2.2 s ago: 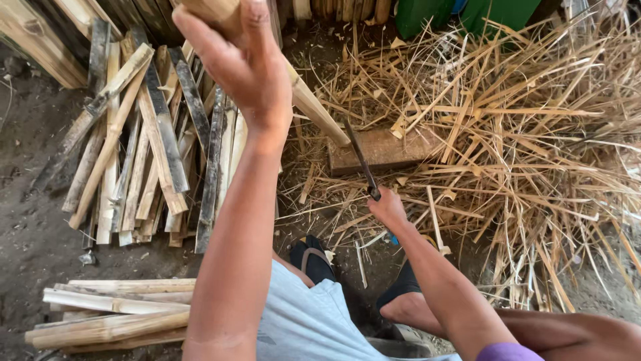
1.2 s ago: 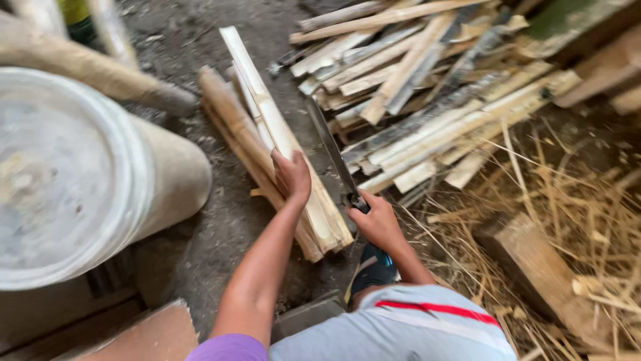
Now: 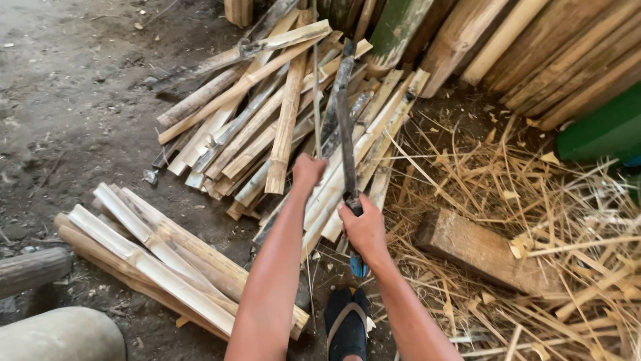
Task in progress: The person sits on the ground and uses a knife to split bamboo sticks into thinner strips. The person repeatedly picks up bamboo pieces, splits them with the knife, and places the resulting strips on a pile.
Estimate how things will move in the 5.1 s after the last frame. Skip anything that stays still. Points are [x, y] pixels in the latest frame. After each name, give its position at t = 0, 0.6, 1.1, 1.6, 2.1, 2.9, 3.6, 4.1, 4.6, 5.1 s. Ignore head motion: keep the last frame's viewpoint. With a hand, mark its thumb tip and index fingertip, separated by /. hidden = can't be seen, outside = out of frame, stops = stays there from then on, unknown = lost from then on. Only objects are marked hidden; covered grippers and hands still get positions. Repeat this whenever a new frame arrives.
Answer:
long machete knife: [348, 165] [430, 192] [558, 288] [554, 347] outside [547, 304] [565, 303] [606, 327] [562, 281] [548, 248]
dark grey-stained bamboo strip: [317, 115] [346, 157] [384, 144] [497, 166] [527, 219] [514, 227] [505, 248] [495, 227] [498, 210] [504, 203]
left hand: [324, 163]/[314, 162] [370, 192]/[375, 199] [448, 171]/[446, 169] [632, 224]/[601, 244] outside outside outside outside outside outside
right hand: [339, 203]/[344, 209] [415, 239]/[420, 243] [528, 340]/[532, 332] outside/[558, 360] outside [521, 355]/outside outside outside outside [527, 354]/[541, 348]

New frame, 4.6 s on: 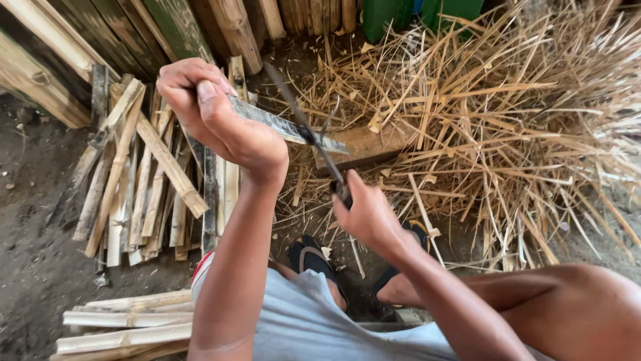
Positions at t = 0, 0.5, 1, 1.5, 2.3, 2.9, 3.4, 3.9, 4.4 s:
long machete knife: [314, 140] [294, 127] [298, 136] [352, 161] [294, 141] [275, 119] [297, 138] [326, 160] [342, 158]
dark grey-stained bamboo strip: [275, 123] [274, 111] [262, 109] [252, 101] [283, 128] [268, 121] [262, 115] [255, 124] [249, 117]
left hand: [205, 90]/[217, 90] [218, 79]/[227, 82] [192, 71]/[203, 72] [156, 52]/[173, 41] [218, 85]/[224, 73] [217, 98]/[203, 76] [188, 88]/[188, 70] [160, 94]/[191, 105] [147, 78]/[173, 91]
right hand: [340, 204]/[350, 194] [334, 199]/[343, 188] [336, 198]/[342, 186] [356, 194]/[369, 178] [329, 195]/[342, 170] [323, 195]/[330, 177] [331, 185]/[336, 172] [334, 184]/[343, 160] [340, 177]/[353, 152]

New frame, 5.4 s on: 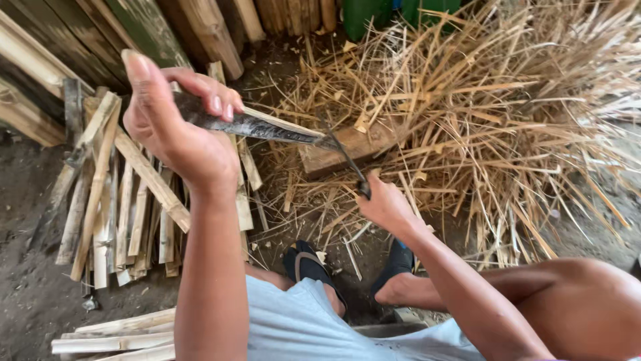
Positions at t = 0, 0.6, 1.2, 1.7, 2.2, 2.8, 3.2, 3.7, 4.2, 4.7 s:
long machete knife: [348, 158] [324, 148] [352, 159] [349, 154] [282, 132] [337, 165] [276, 143] [362, 174] [306, 139] [314, 144]
dark grey-stained bamboo strip: [252, 126] [272, 142] [237, 132] [230, 134] [240, 141] [235, 138] [241, 128] [247, 112] [255, 108] [244, 102]
left hand: [143, 74]/[201, 97] [187, 91]/[225, 133] [110, 80]/[143, 113] [116, 91]/[142, 120] [143, 97]/[188, 127] [114, 95]/[146, 125] [106, 84]/[170, 108] [193, 66]/[187, 72] [225, 64]/[208, 74] [195, 61]/[182, 70]
right hand: [364, 199]/[371, 189] [350, 207]/[358, 198] [364, 188]/[367, 178] [365, 188]/[367, 180] [324, 207]/[333, 197] [350, 201]/[357, 188] [322, 206]/[329, 181] [376, 211]/[377, 203] [332, 201]/[342, 182] [348, 197]/[356, 184]

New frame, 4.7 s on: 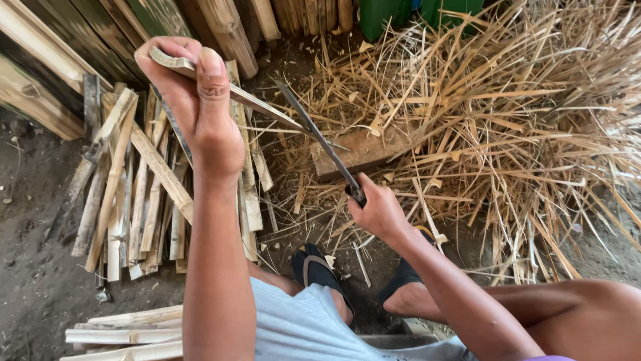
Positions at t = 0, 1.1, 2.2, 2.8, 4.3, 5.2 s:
long machete knife: [324, 145] [339, 145] [355, 160] [366, 168] [331, 158] [326, 146]
dark grey-stained bamboo strip: [258, 104] [283, 113] [248, 106] [250, 114] [285, 128] [268, 124]
left hand: [211, 61]/[196, 70] [257, 64]/[230, 69] [192, 45]/[180, 54] [181, 42]/[167, 54] [234, 76]/[251, 105] [218, 76]/[241, 97]
right hand: [358, 201]/[365, 188] [359, 197]/[365, 179] [367, 192]/[373, 182] [380, 202]/[386, 188] [347, 210]/[356, 204] [347, 199]/[354, 190]

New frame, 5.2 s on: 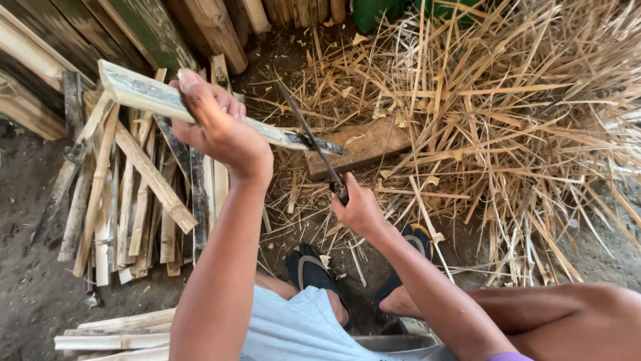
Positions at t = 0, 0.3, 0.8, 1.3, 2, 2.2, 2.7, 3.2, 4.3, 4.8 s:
long machete knife: [316, 145] [356, 166] [279, 144] [323, 158] [296, 154] [337, 157] [350, 161] [287, 138] [335, 160] [355, 163]
dark grey-stained bamboo strip: [250, 127] [245, 124] [267, 153] [255, 154] [235, 147] [233, 146] [240, 131] [259, 143] [240, 133] [228, 130]
left hand: [194, 79]/[220, 100] [179, 75]/[202, 100] [196, 128]/[211, 145] [167, 119]/[193, 143] [139, 109]/[166, 137] [131, 100]/[155, 127] [131, 78]/[171, 72] [179, 88]/[214, 109] [169, 75]/[185, 115] [128, 71]/[146, 105]
right hand: [339, 199]/[345, 190] [368, 200]/[375, 187] [323, 208]/[331, 196] [336, 198]/[344, 181] [327, 197]/[334, 183] [349, 196]/[357, 182] [364, 202]/[370, 193] [324, 205]/[329, 191] [346, 200]/[352, 189] [367, 198]/[374, 181]

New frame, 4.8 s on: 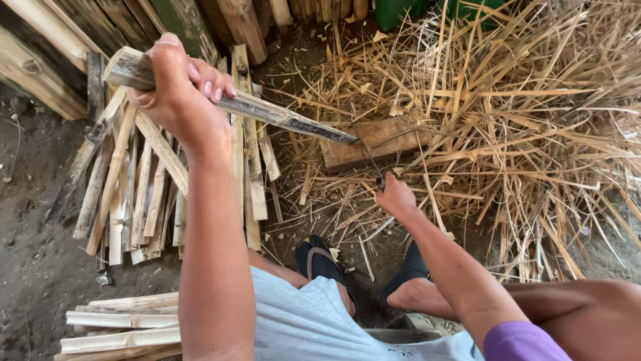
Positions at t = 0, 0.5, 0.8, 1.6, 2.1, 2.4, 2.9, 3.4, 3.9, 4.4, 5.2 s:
long machete knife: [370, 158] [333, 125] [322, 119] [360, 152] [361, 157] [338, 115] [338, 139] [358, 160] [282, 155] [147, 296] [156, 196]
dark grey-stained bamboo strip: [258, 110] [289, 81] [277, 84] [267, 85] [273, 83] [272, 73] [266, 98] [275, 95] [169, 137] [88, 339] [100, 356]
left hand: [169, 45]/[184, 80] [287, 47]/[265, 45] [268, 31]/[246, 34] [244, 31]/[209, 9] [259, 27]/[257, 35] [310, 51]/[296, 50] [238, 25]/[232, 25] [240, 27]/[222, 20] [148, 91]/[146, 93] [169, 315]/[167, 319] [168, 203]/[146, 211]
right hand: [379, 193]/[388, 177] [359, 200]/[368, 195] [342, 190]/[351, 179] [373, 191]/[379, 178] [376, 190]/[379, 182] [353, 190]/[360, 183] [355, 186]/[362, 174] [367, 197]/[374, 190] [295, 196]/[300, 189] [192, 305]/[192, 288] [173, 229]/[182, 225]

